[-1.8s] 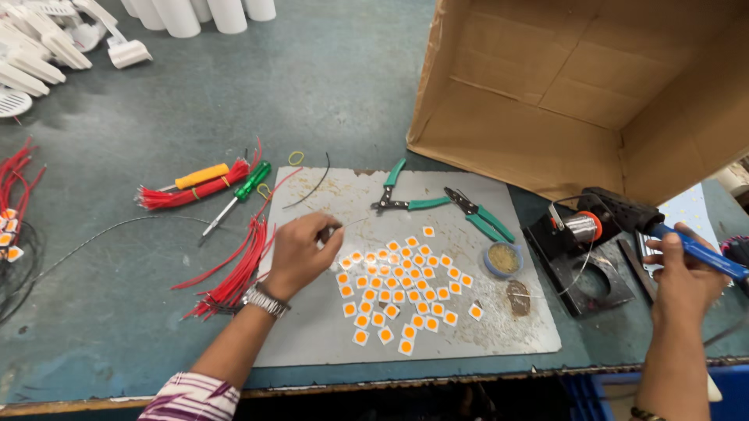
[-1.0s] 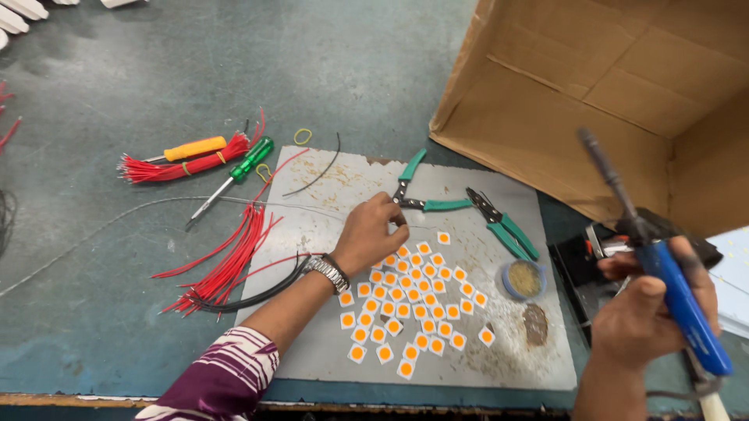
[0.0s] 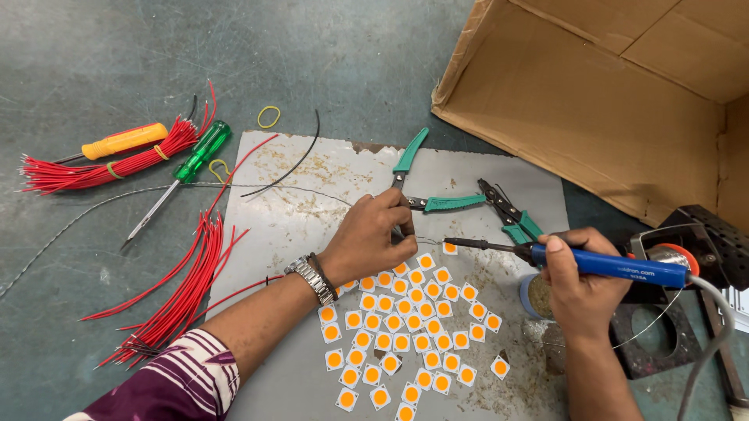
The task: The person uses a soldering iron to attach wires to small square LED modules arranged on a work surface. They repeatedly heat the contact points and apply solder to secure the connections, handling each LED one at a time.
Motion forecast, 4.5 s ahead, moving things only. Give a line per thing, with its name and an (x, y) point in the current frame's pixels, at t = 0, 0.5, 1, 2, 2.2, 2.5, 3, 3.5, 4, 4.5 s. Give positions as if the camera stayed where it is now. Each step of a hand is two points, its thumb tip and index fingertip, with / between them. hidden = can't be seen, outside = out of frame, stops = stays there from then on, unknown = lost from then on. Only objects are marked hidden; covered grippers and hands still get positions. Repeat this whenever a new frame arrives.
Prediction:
blue soldering iron: (552, 256) (549, 255) (570, 257) (564, 262) (562, 262) (559, 267) (569, 274) (543, 277) stops
left hand: (412, 239)/(402, 237) (413, 239)/(404, 237) (414, 236)/(406, 236) (428, 259)/(418, 254) (428, 259)/(419, 255) (429, 258)/(420, 254) (404, 260)/(399, 254) stops
right hand: (556, 238)/(551, 247) (550, 238)/(548, 245) (580, 242)/(570, 250) (569, 244)/(560, 251) (566, 243)/(558, 249) (561, 249)/(554, 257) (576, 259)/(568, 267) (545, 262)/(539, 268) (551, 256)/(544, 261) (550, 256)/(542, 259)

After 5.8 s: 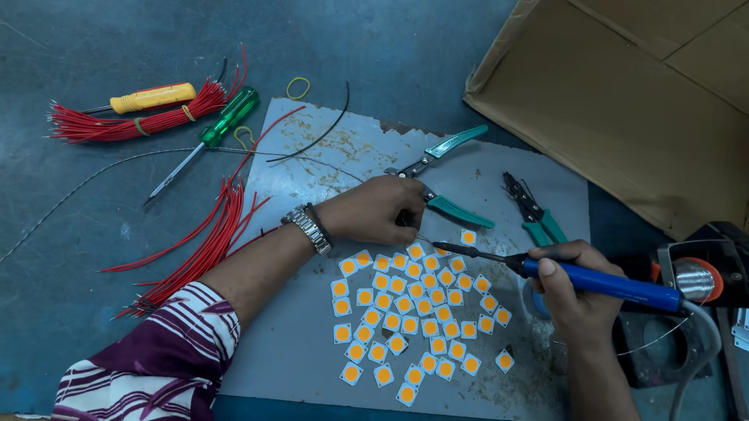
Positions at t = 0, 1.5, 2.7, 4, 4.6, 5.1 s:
blue soldering iron: (543, 269) (569, 285) (548, 270) (540, 270) (563, 270) (547, 217)
long silver solder wire: (176, 150) (182, 162) (183, 149) (183, 148) (170, 146) (159, 144)
left hand: (412, 235)/(408, 227) (429, 266)/(425, 258) (411, 245)/(401, 235) (411, 246)/(401, 236) (414, 219)/(405, 216) (455, 176)/(440, 178)
right hand: (545, 259)/(539, 253) (574, 272)/(564, 276) (551, 260)/(543, 256) (538, 260)/(532, 255) (573, 261)/(562, 257) (550, 206)/(544, 203)

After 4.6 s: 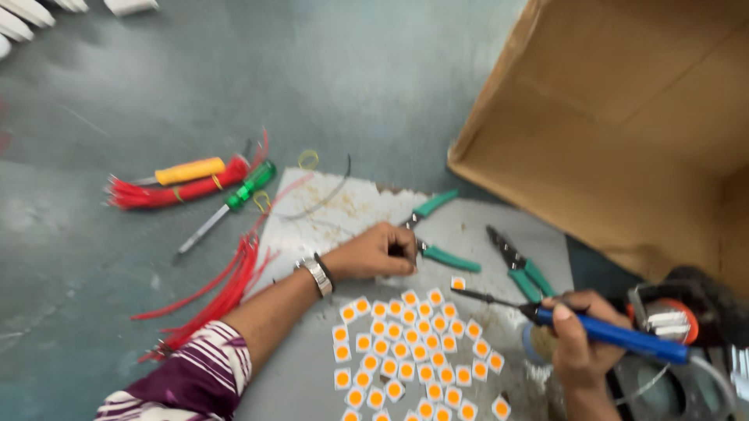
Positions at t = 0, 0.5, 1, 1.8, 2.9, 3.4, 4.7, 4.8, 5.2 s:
blue soldering iron: (556, 318) (536, 267) (533, 254) (489, 276) (554, 243) (561, 259) (609, 260) (617, 268) (631, 299)
long silver solder wire: (199, 210) (190, 208) (151, 220) (184, 226) (187, 225) (185, 216) (206, 212) (209, 213) (221, 219)
left hand: (411, 271)/(403, 269) (445, 230)/(433, 232) (382, 216)/(379, 218) (393, 258)/(387, 260) (425, 225)/(416, 226) (399, 229)/(393, 229) (432, 249)/(423, 248) (428, 249)/(421, 245) (432, 269)/(424, 265)
right hand: (564, 308)/(554, 305) (537, 256)/(531, 254) (538, 237)/(530, 240) (516, 240)/(511, 247) (549, 241)/(552, 223) (562, 255)/(562, 241) (628, 257)/(616, 261) (633, 266)/(620, 271) (638, 283)/(633, 289)

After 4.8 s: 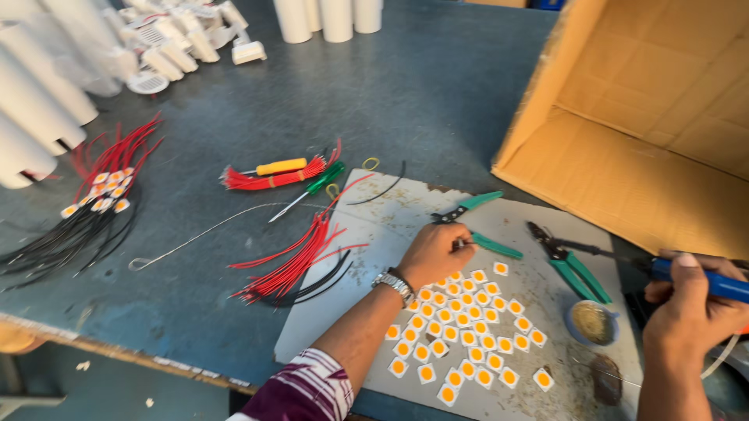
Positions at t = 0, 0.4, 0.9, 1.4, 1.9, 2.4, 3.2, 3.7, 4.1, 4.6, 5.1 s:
blue soldering iron: (667, 269) (683, 294) (638, 298) (611, 292) (605, 291) (621, 294) (628, 294) (630, 296) (633, 298) (642, 294) (645, 289)
long silver solder wire: (288, 205) (298, 209) (300, 210) (302, 209) (302, 210) (303, 211) (307, 212) (308, 213) (312, 209) stops
left hand: (473, 249)/(466, 247) (476, 268)/(469, 266) (484, 301)/(475, 296) (484, 305)/(475, 300) (484, 303)/(475, 300) (488, 312)/(479, 305) (497, 305)/(496, 304) (496, 317)/(489, 311) (494, 304)/(488, 301) (498, 303)/(491, 299) (495, 293)/(492, 289)
right hand: (684, 265)/(671, 273) (688, 277)/(684, 285) (636, 283)/(626, 287) (605, 278)/(598, 285) (601, 278)/(592, 285) (619, 279)/(610, 286) (626, 279)/(620, 285) (628, 281)/(623, 285) (633, 283)/(624, 291) (646, 276)/(638, 289) (655, 277)/(650, 282)

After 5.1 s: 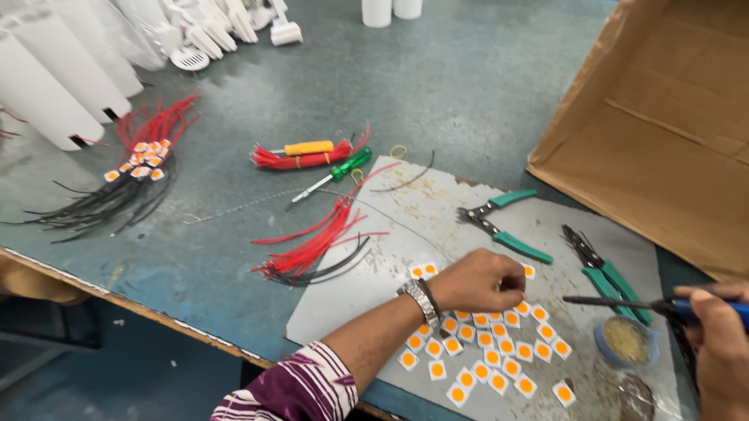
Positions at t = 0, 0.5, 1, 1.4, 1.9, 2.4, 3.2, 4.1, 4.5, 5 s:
blue soldering iron: (691, 310) (682, 306) (678, 303) (693, 314) (666, 323) (653, 318) (652, 315) (642, 302) stops
left hand: (518, 297)/(515, 292) (517, 310)/(508, 304) (516, 303)/(507, 297) (513, 295)/(503, 291) (512, 320)/(503, 313) stops
right hand: (704, 299)/(696, 303) (692, 293)/(685, 295) (693, 293)/(686, 297) (708, 308)/(712, 303) (659, 310)/(650, 310) (648, 305)/(637, 305) (649, 303)/(637, 304) (636, 288)/(624, 294) (648, 294)/(636, 297) (643, 291)/(630, 295)

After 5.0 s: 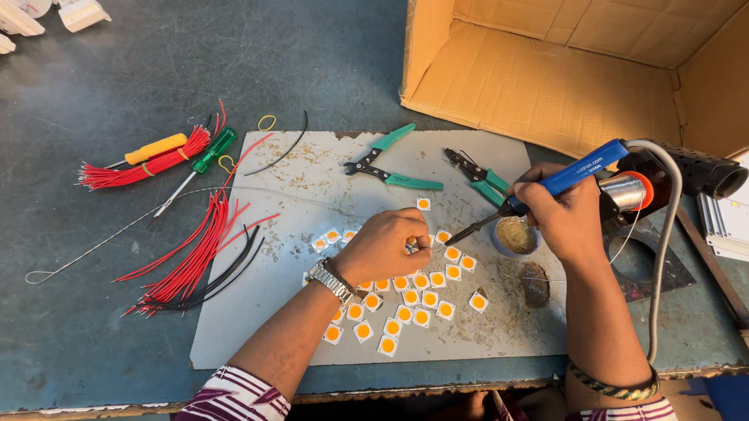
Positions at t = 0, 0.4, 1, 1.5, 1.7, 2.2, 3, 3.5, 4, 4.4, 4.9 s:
blue soldering iron: (529, 198) (537, 195) (521, 195) (523, 193) (526, 193) (504, 203) (516, 207) (511, 209) (544, 198) (544, 201) (532, 205)
left hand: (427, 251)/(418, 250) (428, 246)/(418, 244) (416, 242)/(408, 239) (418, 240)/(409, 238) (408, 240)/(400, 237) (403, 243)/(396, 242) (410, 255)/(401, 252) (409, 260)/(400, 256) (441, 256)/(433, 255) (438, 269)/(431, 267) (435, 269)/(426, 267)
right hand: (523, 187)/(515, 194) (531, 184)/(525, 189) (515, 183)/(509, 190) (517, 184)/(512, 190) (521, 183)/(515, 188) (493, 196)/(491, 200) (507, 201)/(502, 204) (500, 203)/(496, 206) (541, 189)/(533, 192) (538, 195)/(531, 197) (528, 198)/(521, 201)

